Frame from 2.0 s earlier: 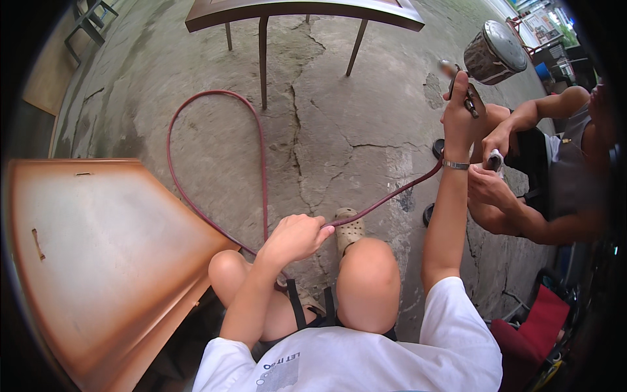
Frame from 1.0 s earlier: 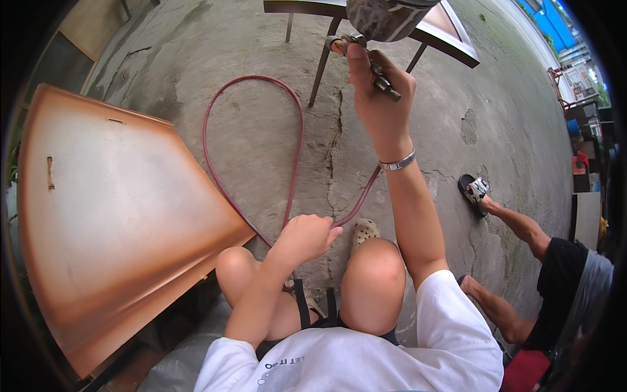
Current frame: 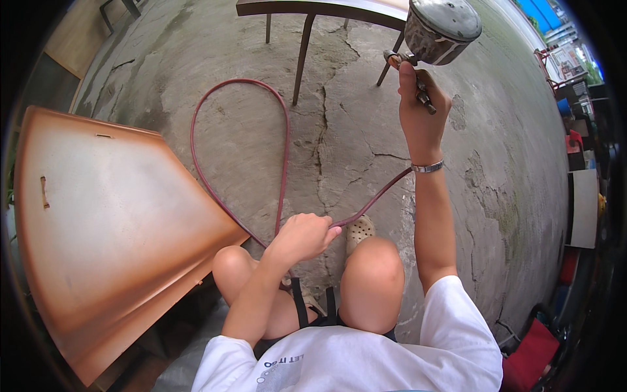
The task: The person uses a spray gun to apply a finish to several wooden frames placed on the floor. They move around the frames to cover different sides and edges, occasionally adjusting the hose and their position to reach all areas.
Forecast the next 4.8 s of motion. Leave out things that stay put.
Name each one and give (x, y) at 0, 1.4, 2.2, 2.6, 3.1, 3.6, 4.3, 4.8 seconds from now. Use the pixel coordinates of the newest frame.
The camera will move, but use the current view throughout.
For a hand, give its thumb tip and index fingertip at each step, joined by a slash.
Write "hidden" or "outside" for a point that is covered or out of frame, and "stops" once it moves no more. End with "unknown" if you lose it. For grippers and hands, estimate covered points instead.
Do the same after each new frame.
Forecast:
orange spray gun with metal cup: (419, 59) (311, 34) (432, 42) (510, 97) (492, 81) hidden hidden hidden
dark red air hose: (241, 80) (225, 84) (236, 81) (251, 79) (247, 75) (230, 61) (212, 10) outside
left hand: (340, 230)/(322, 233) (328, 227)/(311, 231) (342, 230)/(324, 232) (352, 232)/(334, 234) (346, 229)/(327, 231) (346, 307)/(340, 301) (337, 378)/(325, 361) (346, 272)/(308, 241)
right hand: (400, 65)/(404, 80) (293, 43)/(300, 54) (419, 45)/(413, 58) (504, 93)/(491, 107) (500, 86)/(475, 87) unknown

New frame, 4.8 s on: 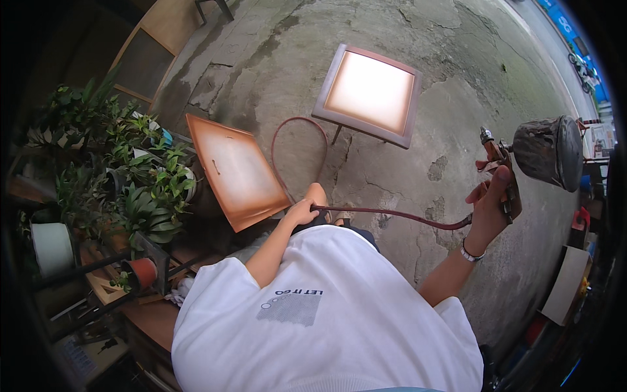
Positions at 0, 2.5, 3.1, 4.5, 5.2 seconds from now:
orange spray gun with metal cup: (509, 161) outside outside outside outside
dark red air hose: (298, 119) outside outside (419, 20) (455, 60)
left hand: (320, 212)/(316, 206) outside outside (404, 8)/(409, 12) (450, 47)/(454, 49)

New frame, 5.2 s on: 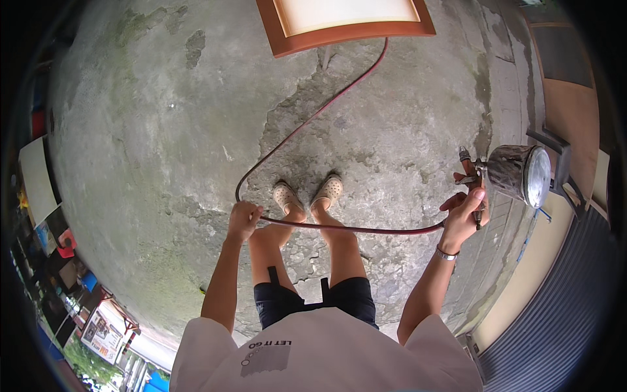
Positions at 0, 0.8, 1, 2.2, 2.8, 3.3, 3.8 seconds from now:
orange spray gun with metal cup: (484, 174) (385, 124) (371, 121) (348, 115) (345, 118) stops
dark red air hose: (240, 186) (236, 134) (230, 142) (229, 150) stops
left hand: (262, 206)/(255, 213) (317, 143)/(318, 131) (347, 168)/(355, 156) (326, 148)/(334, 151) (322, 150)/(333, 145) (321, 150)/(329, 151) (321, 151)/(330, 150)
right hand: (486, 184)/(471, 163) (383, 131)/(379, 119) (354, 132)/(360, 120) (368, 225)/(403, 197) (358, 185)/(383, 156) (359, 182)/(382, 154) (364, 184)/(388, 157)

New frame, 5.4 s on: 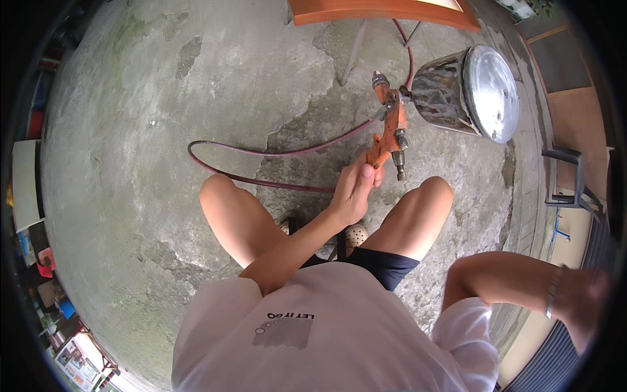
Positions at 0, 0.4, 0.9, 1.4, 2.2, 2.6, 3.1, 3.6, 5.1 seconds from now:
orange spray gun with metal cup: (406, 108) (425, 108) (503, 122) (429, 99) (476, 78) (513, 81) (503, 86) (427, 88) (517, 81)
dark red air hose: (190, 147) (193, 155) (200, 171) (190, 137) (207, 142) (238, 152) (231, 135) (192, 136) (246, 152)
left hand: (366, 166)/(380, 169) (396, 165)/(409, 154) (352, 209)/(337, 203) (243, 144)/(223, 166) (270, 159)/(253, 169) (318, 163)/(307, 163) (297, 151)/(283, 163) (231, 149)/(219, 169) (330, 174)/(322, 169)

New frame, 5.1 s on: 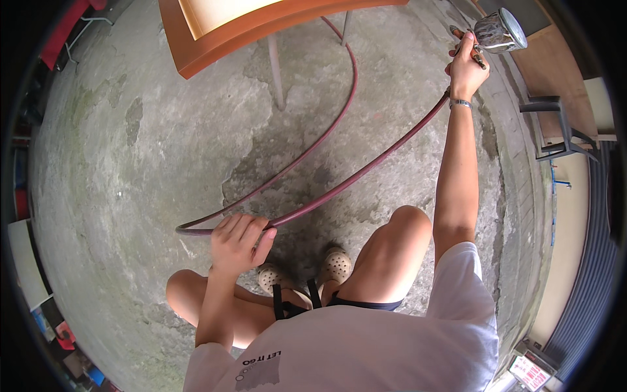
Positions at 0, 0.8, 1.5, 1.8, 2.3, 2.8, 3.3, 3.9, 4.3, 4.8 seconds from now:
orange spray gun with metal cup: (477, 45) (398, 71) (241, 147) (318, 91) (241, 140) (360, 62) (441, 46) (467, 42) (425, 56) (331, 90)
dark red air hose: (179, 230) (145, 215) (134, 233) (132, 236) (132, 236) (143, 227) (169, 225) (180, 231) (156, 213) (141, 208)
left hand: (272, 228)/(262, 225) (192, 221)/(191, 235) (171, 245)/(174, 258) (174, 245)/(176, 260) (169, 245)/(172, 259) (195, 233)/(192, 247) (249, 231)/(240, 232) (266, 231)/(257, 222) (211, 215)/(212, 226) (177, 227)/(188, 232)
right hand: (468, 34)/(456, 33) (388, 78)/(378, 78) (226, 171)/(241, 162) (293, 108)/(303, 103) (226, 161)/(246, 158) (343, 72)/(348, 69) (428, 40)/(423, 42) (460, 34)/(447, 34) (421, 55)/(407, 55) (312, 108)/(317, 108)

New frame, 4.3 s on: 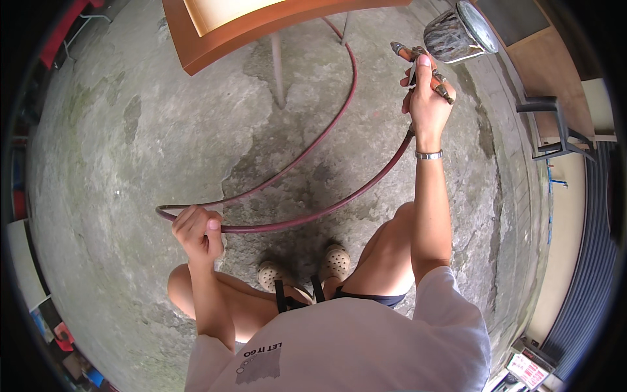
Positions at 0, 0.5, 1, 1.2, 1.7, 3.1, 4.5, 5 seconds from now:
orange spray gun with metal cup: (427, 57) (337, 88) (286, 103) (384, 63) (471, 46) (455, 54) (349, 82) (316, 92)
dark red air hose: (159, 210) (143, 205) (139, 206) (146, 210) (183, 228) (160, 215) (126, 230) (133, 218)
left hand: (215, 212)/(216, 223) (180, 224)/(191, 230) (183, 227)/(189, 236) (200, 222)/(199, 233) (272, 236)/(262, 229) (211, 220)/(213, 222) (150, 254)/(167, 239) (154, 245)/(172, 232)
right hand: (423, 56)/(410, 56) (319, 106)/(323, 106) (274, 123)/(283, 117) (369, 68)/(365, 66) (463, 38)/(450, 37) (451, 47)/(430, 47) (312, 96)/(320, 88) (296, 108)/(300, 103)

